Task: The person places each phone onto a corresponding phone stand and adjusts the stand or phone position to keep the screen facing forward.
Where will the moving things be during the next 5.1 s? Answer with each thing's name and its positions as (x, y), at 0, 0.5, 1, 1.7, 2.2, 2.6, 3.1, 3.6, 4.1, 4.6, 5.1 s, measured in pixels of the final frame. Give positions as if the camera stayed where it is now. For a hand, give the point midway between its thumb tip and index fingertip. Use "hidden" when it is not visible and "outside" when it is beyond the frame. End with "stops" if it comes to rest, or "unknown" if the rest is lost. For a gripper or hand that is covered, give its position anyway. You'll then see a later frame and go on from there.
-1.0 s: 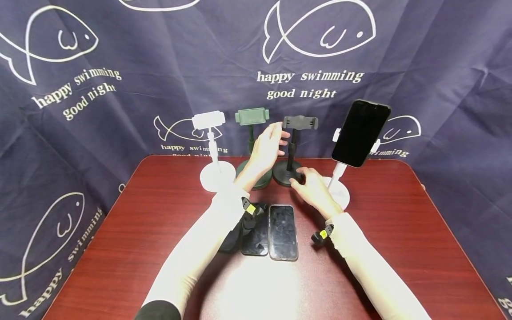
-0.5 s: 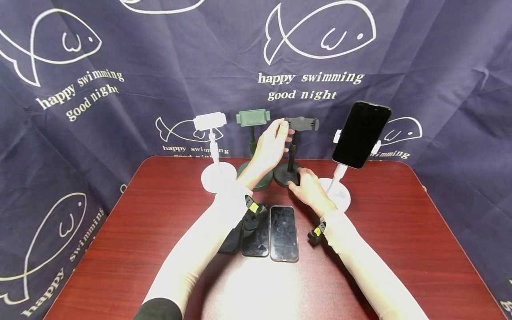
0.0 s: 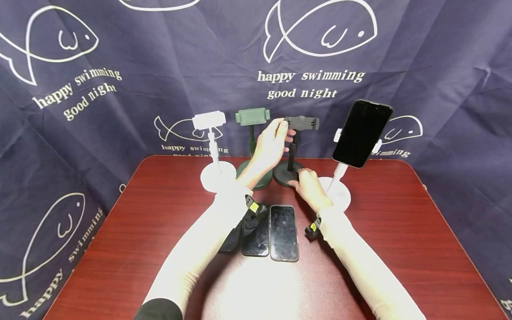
black phone stand: (293, 152) (293, 151) (293, 152) (293, 157) (294, 161) (293, 165) stops
left hand: (294, 120) (295, 121) (295, 121) (296, 127) (295, 132) (294, 137) (293, 138) (293, 141) (287, 151) (282, 167) (290, 190)
right hand: (297, 179) (298, 181) (298, 181) (298, 185) (299, 190) (298, 193) (299, 194) (299, 194) (301, 196) (300, 208) (302, 225)

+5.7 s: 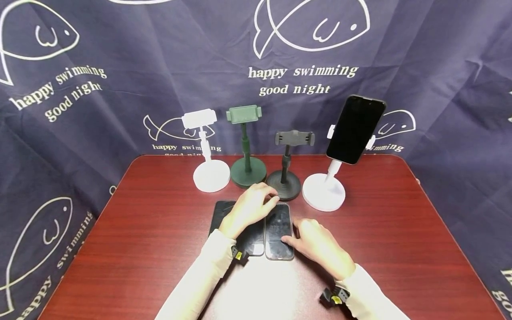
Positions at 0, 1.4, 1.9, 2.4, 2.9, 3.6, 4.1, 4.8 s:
phone in pale lilac case: (279, 231) (279, 231) (278, 231) (278, 231) (275, 227) (272, 217) (273, 215) (281, 200)
left hand: (282, 198) (278, 206) (276, 203) (276, 205) (272, 199) (267, 189) (270, 186) (274, 182)
right hand: (291, 238) (288, 250) (289, 249) (289, 248) (289, 249) (288, 237) (289, 232) (294, 216)

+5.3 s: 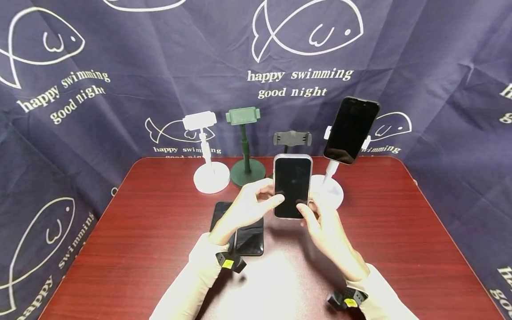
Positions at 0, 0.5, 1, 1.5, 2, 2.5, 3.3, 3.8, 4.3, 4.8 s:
black phone stand: (289, 148) (289, 148) (289, 148) (289, 148) (289, 148) (289, 148) (289, 148) (283, 176) stops
phone in pale lilac case: (292, 187) (292, 186) (291, 185) (295, 174) (301, 154) (302, 140) (298, 136) (297, 135) stops
left hand: (285, 199) (287, 196) (287, 196) (284, 189) (280, 179) (278, 159) (286, 138) (288, 133) stops
right hand: (304, 208) (300, 203) (303, 197) (311, 186) (315, 166) (317, 154) (314, 147) (312, 143) (311, 136) (316, 138)

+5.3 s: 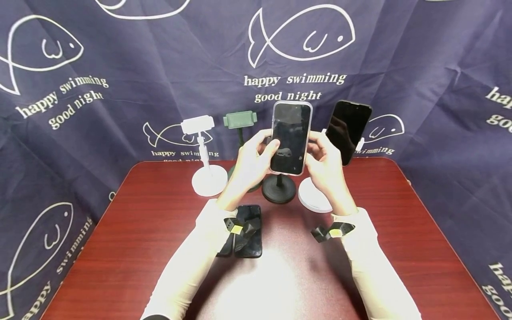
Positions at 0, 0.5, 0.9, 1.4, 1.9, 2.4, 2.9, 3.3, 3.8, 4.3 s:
right hand: (304, 143) (305, 144) (309, 144) (303, 144) (306, 145) (306, 144) (307, 144) (309, 145) (311, 148) (314, 150)

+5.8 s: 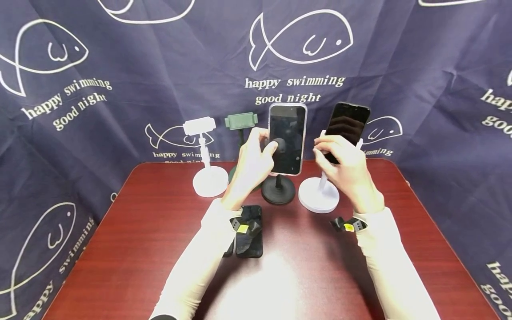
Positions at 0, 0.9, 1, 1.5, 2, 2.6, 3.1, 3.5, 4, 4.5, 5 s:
right hand: (320, 149) (300, 148) (301, 148) (307, 147) (310, 148) (312, 146) (312, 146) (307, 143) stops

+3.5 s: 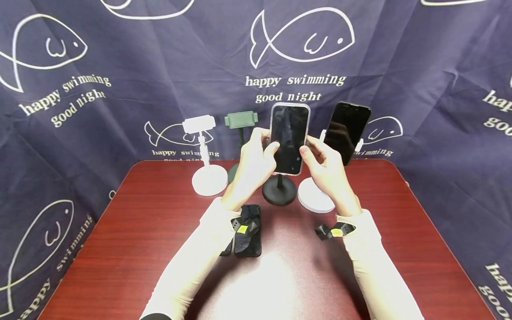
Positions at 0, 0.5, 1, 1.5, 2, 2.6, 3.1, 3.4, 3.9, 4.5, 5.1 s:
left hand: (279, 139) (279, 139) (279, 138) (279, 139) (279, 139) (279, 139) (279, 138) (281, 136) (283, 135) (283, 140) (267, 168)
right hand: (307, 142) (305, 143) (304, 143) (304, 144) (304, 145) (302, 143) (301, 142) (303, 140) (304, 137) (304, 151) (286, 173)

